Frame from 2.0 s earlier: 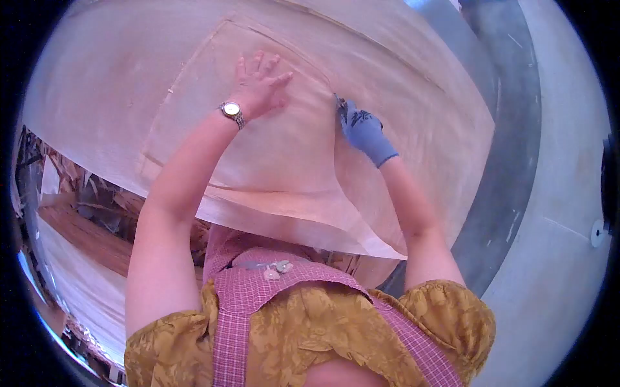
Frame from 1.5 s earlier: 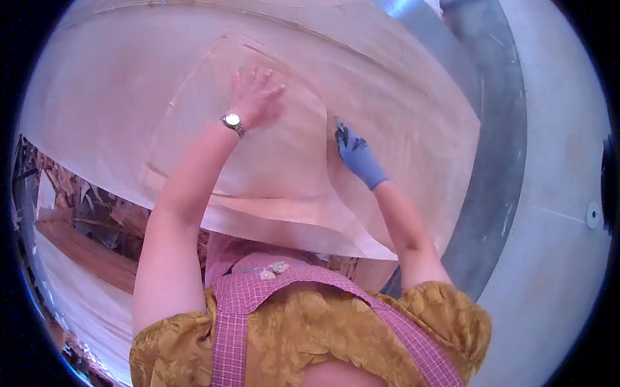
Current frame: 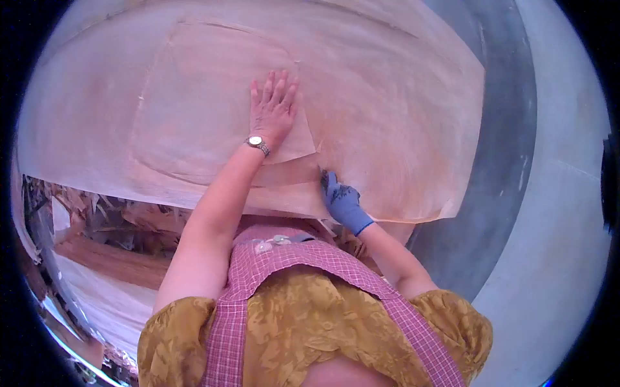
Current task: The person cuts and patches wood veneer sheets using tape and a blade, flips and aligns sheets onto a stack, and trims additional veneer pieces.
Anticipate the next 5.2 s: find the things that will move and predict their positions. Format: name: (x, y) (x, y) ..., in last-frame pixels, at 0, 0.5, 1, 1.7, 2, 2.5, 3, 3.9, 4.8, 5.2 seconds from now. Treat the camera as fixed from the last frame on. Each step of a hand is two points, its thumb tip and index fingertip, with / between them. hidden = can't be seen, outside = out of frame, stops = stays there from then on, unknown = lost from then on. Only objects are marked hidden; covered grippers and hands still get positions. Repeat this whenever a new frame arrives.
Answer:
utility blade: (322, 175) (279, 140) (290, 146) (283, 144) (290, 141) (281, 107) (88, 112) hidden hidden hidden
square veneer patch: (221, 102) (229, 97) (239, 104) (221, 107) (221, 110) (213, 107) stops
narrow veneer trimming: hidden hidden (208, 20) (184, 178) (155, 187) (116, 250) hidden hidden hidden hidden
left hand: (294, 102)/(297, 78) (258, 37)/(265, 18) (250, 26)/(257, 22) (175, 197)/(179, 176) (164, 212)/(164, 207) (103, 261)/(103, 266) unknown
right hand: (326, 187)/(328, 178) (287, 142)/(287, 132) (292, 144)/(296, 135) (288, 142)/(290, 128) (289, 143)/(292, 130) (273, 112)/(288, 103) (85, 120)/(95, 122) unknown

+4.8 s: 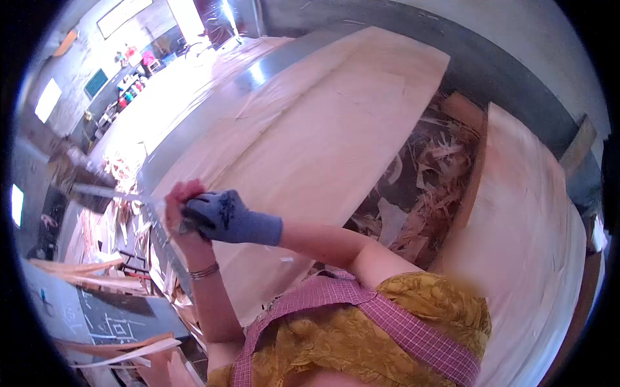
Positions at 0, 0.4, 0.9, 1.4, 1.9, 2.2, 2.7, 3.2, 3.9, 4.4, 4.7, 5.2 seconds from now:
utility blade: (190, 221) (358, 130) (402, 121) (397, 128) (412, 95) (409, 103) (402, 77) (414, 79) (366, 59) (365, 64) (362, 40) (325, 85)
white tape strip: (140, 198) (355, 181) (385, 121) (386, 125) (405, 95) (407, 103) (418, 93) (413, 84) (373, 72) (373, 76) (376, 49) (351, 86)
left hand: (166, 199)/(185, 186) (329, 126)/(334, 133) (374, 111)/(370, 114) (385, 124)/(381, 115) (397, 104)/(394, 96) (408, 104)/(403, 95) (409, 90)/(405, 82) (408, 83)/(405, 75) (364, 76)/(360, 68) (362, 74)/(360, 66) (361, 72)/(359, 65) (341, 85)/(330, 80)
right hand: (194, 222)/(192, 209) (350, 137)/(346, 122) (396, 125)/(395, 129) (395, 132)/(394, 135) (411, 96)/(411, 100) (410, 102)/(410, 104) (401, 79)/(404, 80) (412, 81)/(412, 84) (365, 62)/(364, 64) (368, 66)/(371, 66) (364, 43)/(362, 43) (327, 87)/(328, 88)

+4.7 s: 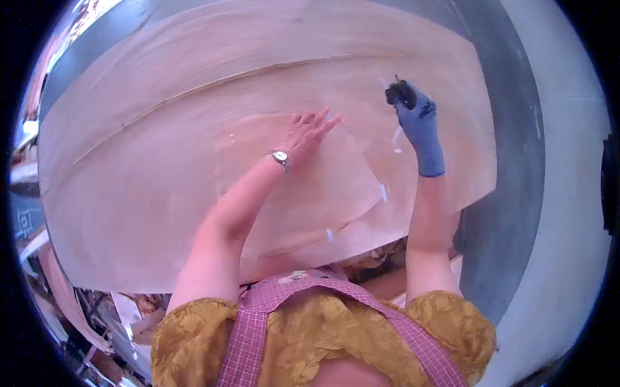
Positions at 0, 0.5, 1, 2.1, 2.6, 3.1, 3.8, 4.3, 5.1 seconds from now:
utility blade: (400, 85) (226, 109) (261, 128) (262, 40) (254, 51) outside (317, 6) (324, 12) (313, 11)
white tape strip: (396, 137) (270, 147) (280, 173) (279, 70) (289, 37) (297, 9) (303, 16) stops
left hand: (321, 136)/(333, 117) (237, 148)/(216, 128) (239, 148)/(227, 127) (240, 67)/(238, 44) (254, 65)/(254, 51) (268, 33)/(267, 15) (290, 25)/(300, 13) stops
right hand: (392, 95)/(390, 90) (220, 123)/(232, 115) (254, 142)/(256, 144) (256, 51)/(265, 53) (263, 58)/(266, 56) (298, 8)/(305, 12) (309, 13)/(310, 20) (314, 13)/(315, 22) (306, 17)/(308, 23)

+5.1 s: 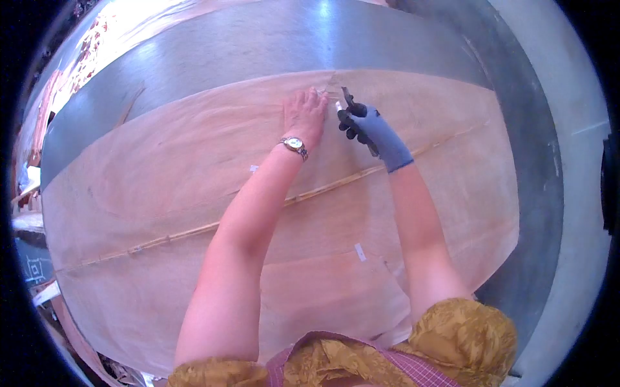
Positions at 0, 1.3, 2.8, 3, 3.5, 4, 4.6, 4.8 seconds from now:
utility blade: (349, 100) (88, 170) (93, 146) (105, 153) (115, 189) (153, 100) (160, 70) (167, 100)
large veneer sheet: (295, 208) (295, 208) (295, 208) (295, 208) (295, 208) (295, 208) (221, 237) (220, 235)
white tape strip: (339, 106) (82, 179) hidden hidden hidden hidden hidden hidden
left hand: (317, 116)/(326, 94) (79, 179)/(88, 179) (93, 166)/(89, 158) (89, 183)/(84, 172) (122, 227)/(95, 211) (112, 209)/(91, 196) (119, 150)/(121, 150) (120, 162)/(120, 160)
right hand: (340, 112)/(341, 118) (86, 179)/(95, 177) (94, 161)/(100, 159) (107, 171)/(111, 169) (123, 205)/(124, 187) (156, 108)/(160, 98) (159, 85)/(166, 68) (165, 125)/(168, 95)

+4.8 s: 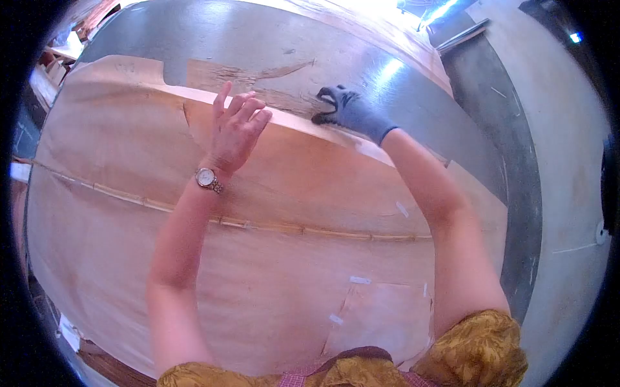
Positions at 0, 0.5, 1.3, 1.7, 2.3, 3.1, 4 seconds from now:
utility blade: (326, 100) (335, 86) hidden hidden hidden hidden hidden
large veneer sheet: (262, 237) (260, 240) (283, 231) stops
cracked veneer offcut: (266, 89) (282, 84) (550, 180) hidden hidden hidden hidden
left hand: (262, 118)/(267, 116) (271, 115)/(272, 112) (251, 178)/(257, 140) (166, 325)/(150, 314) outside unknown
right hand: (315, 119)/(325, 94) (333, 97)/(336, 90) (561, 224)/(565, 218) (450, 365)/(452, 363) (292, 366)/(294, 356) (93, 330)/(97, 327) unknown

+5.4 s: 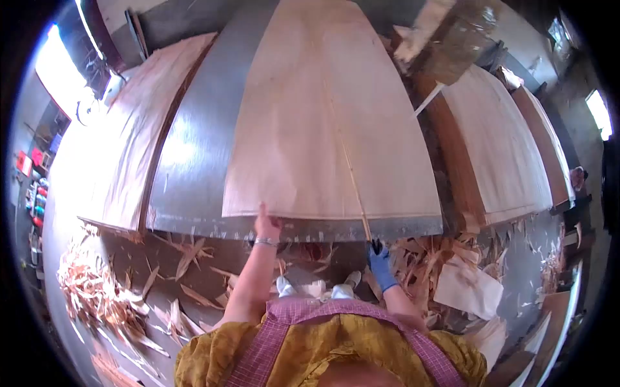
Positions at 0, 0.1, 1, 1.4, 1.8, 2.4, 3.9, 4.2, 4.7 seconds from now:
utility blade: (376, 246) (382, 244) (412, 217) (425, 197) (464, 197) (537, 184) (540, 191) (534, 196) (530, 198)
large veneer sheet: (325, 116) (333, 112) (409, 105) (421, 97) (463, 112) (505, 137) (521, 146) (514, 150) (508, 168)
thin bamboo stick: (336, 126) (344, 122) (404, 208) hidden hidden hidden hidden hidden hidden
left hand: (262, 202)/(268, 208) (247, 193)/(253, 196) (439, 153)/(436, 153) (455, 161)/(452, 161) (499, 168)/(495, 163) (469, 195)/(468, 199) (502, 197)/(501, 198) (499, 200)/(498, 202) (497, 204)/(496, 206)
right hand: (370, 244)/(373, 243) (375, 242)/(376, 242) (408, 222)/(413, 212) (420, 195)/(426, 184) (464, 178)/(462, 182) (535, 181)/(534, 185) (540, 190)/(538, 190) (533, 196)/(533, 193) (530, 198)/(529, 195)

